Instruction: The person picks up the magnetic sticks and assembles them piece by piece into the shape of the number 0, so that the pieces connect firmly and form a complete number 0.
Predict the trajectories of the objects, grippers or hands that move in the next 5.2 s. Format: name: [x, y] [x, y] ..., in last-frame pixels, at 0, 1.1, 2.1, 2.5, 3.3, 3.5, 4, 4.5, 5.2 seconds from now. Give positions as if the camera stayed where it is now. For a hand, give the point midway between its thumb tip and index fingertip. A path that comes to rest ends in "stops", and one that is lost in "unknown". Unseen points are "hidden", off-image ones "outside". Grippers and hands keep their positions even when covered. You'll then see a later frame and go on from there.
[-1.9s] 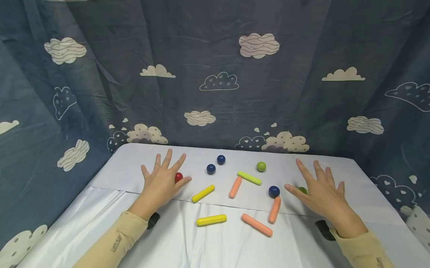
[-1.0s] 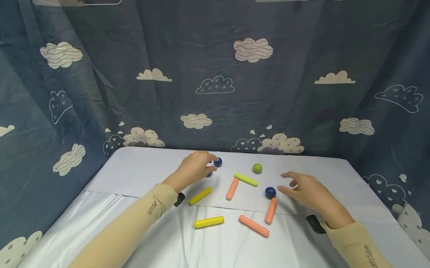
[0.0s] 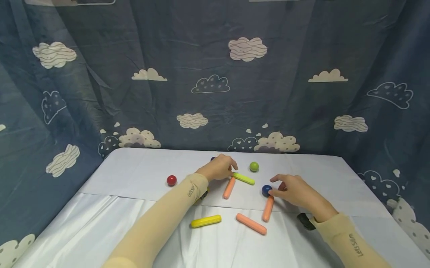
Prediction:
dark blue magnetic ball: [267, 191] [267, 191] [270, 185] [270, 181] [260, 177] stops
left hand: [241, 172] [242, 174] [240, 173] [240, 173] [240, 172] [240, 172] [240, 172] [232, 165] [194, 166]
right hand: [276, 188] [273, 191] [275, 185] [275, 182] [265, 177] stops

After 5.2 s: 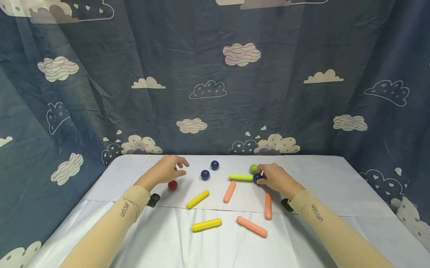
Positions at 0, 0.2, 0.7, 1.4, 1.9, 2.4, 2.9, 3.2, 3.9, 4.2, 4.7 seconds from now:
red magnetic ball: [173, 185] [173, 185] [173, 185] [174, 184] [175, 183] [193, 176] [210, 175] [217, 174] [223, 176] stops
left hand: [194, 170] [186, 173] [178, 187] [182, 184] [184, 183] [201, 177] [218, 175] [224, 175] [231, 176] stops

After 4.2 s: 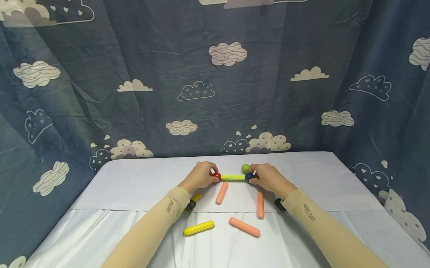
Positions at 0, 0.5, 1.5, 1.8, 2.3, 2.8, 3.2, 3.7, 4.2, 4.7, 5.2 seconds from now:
left hand: [224, 177] [224, 176] [221, 178] [224, 189] [229, 194] [227, 196] [223, 196] [222, 195] [222, 193] [223, 191] [220, 189]
right hand: [255, 178] [254, 177] [239, 171] [232, 171] [224, 172] stops

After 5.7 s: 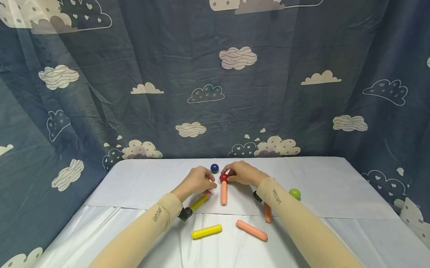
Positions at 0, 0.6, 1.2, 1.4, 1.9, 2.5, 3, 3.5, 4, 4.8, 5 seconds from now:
dark blue magnetic ball: [207, 174] [207, 174] [207, 175] [207, 175] [207, 174] [207, 175] [209, 176] [212, 185] [219, 201] [222, 209] [222, 209]
left hand: [222, 185] [212, 174] [211, 172] [211, 172] [214, 173] [215, 174] [216, 176] [219, 186] [226, 202] [228, 210] [227, 210]

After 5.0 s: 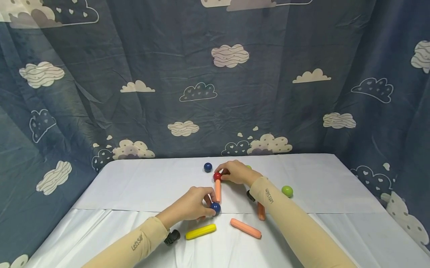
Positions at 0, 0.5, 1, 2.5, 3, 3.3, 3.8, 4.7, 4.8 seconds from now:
yellow magnetic stick: [201, 232] [201, 232] [201, 232] [201, 232] [199, 232] [195, 232] [192, 231] stops
right hand: [225, 176] [225, 176] [225, 176] [228, 223] [212, 236] [208, 237] [204, 241] [245, 228] [246, 229]

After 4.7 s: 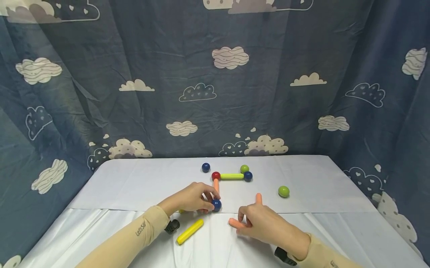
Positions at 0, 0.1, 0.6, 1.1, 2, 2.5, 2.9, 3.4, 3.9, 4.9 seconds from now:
salmon pink magnetic stick: [242, 226] [242, 226] [241, 226] [236, 231] [220, 230] [217, 229] stops
right hand: [244, 228] [245, 228] [247, 226] [240, 227] [225, 225] [223, 224] [222, 223] [222, 221] [222, 221] [246, 205]

